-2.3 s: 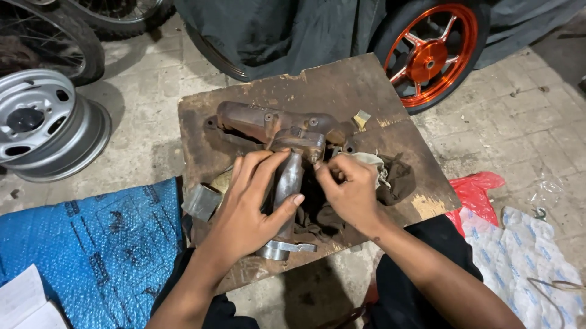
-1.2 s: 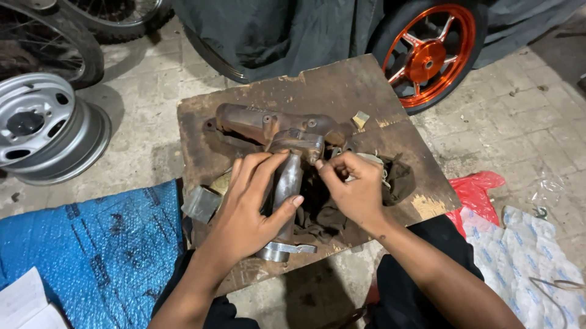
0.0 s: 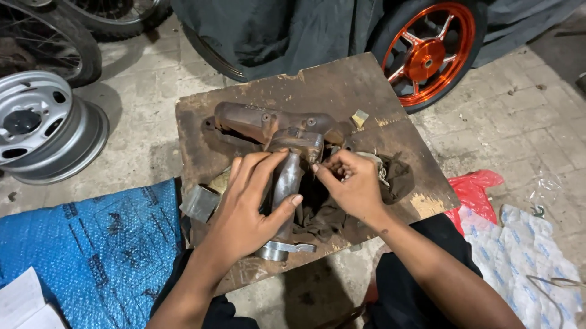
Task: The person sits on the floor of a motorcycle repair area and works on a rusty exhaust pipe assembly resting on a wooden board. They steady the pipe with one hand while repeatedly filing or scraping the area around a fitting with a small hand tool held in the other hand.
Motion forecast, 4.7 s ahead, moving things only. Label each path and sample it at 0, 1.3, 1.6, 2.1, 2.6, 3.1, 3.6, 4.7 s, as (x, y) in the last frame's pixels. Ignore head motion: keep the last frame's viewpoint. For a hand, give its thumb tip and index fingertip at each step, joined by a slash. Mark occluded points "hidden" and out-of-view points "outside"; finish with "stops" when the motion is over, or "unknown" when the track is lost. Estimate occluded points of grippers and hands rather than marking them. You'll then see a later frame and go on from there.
right hand: (319, 167)/(327, 173) (325, 165)/(330, 165) (321, 167)/(328, 168) (321, 163)/(328, 167) (320, 161)/(328, 161) (322, 161)/(328, 160) (323, 168)/(327, 164) (321, 164)/(327, 166)

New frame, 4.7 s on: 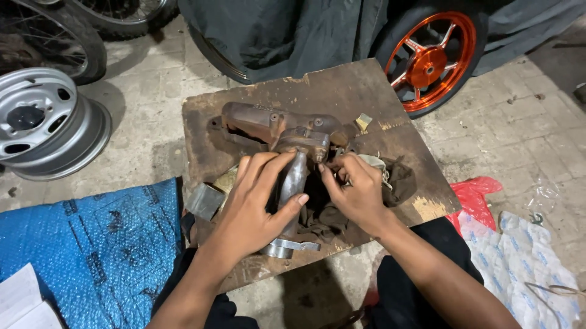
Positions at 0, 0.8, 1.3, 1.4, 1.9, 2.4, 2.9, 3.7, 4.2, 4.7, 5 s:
right hand: (326, 166)/(332, 168) (324, 168)/(334, 168) (327, 166)/(338, 161) (324, 168)/(334, 164) (326, 167)/(332, 165) (326, 179)/(334, 180) (327, 172)/(334, 179) (331, 165)/(337, 169) (324, 169)/(331, 175) stops

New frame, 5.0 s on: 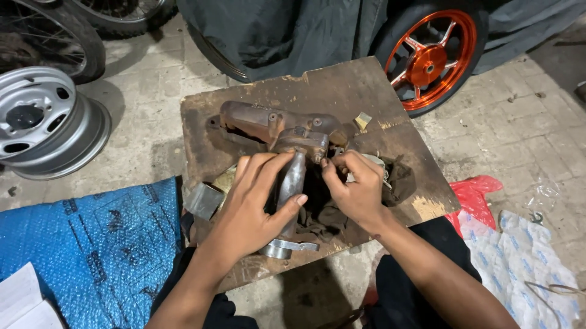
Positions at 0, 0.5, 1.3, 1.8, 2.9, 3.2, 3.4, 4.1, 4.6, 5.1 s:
right hand: (327, 163)/(332, 171) (323, 169)/(328, 175) (322, 167)/(327, 174) (323, 164)/(331, 173) (324, 161)/(332, 169) (324, 161)/(337, 167) (331, 156)/(340, 164) (326, 157)/(341, 161) (321, 157)/(340, 162) (322, 163)/(336, 166)

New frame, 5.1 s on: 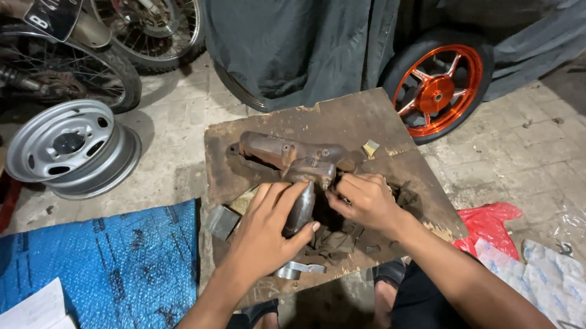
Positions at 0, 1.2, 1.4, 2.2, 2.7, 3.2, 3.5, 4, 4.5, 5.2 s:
left hand: (313, 226)/(305, 183) (308, 231)/(303, 182) (313, 237)/(310, 181) (310, 246)/(306, 177) stops

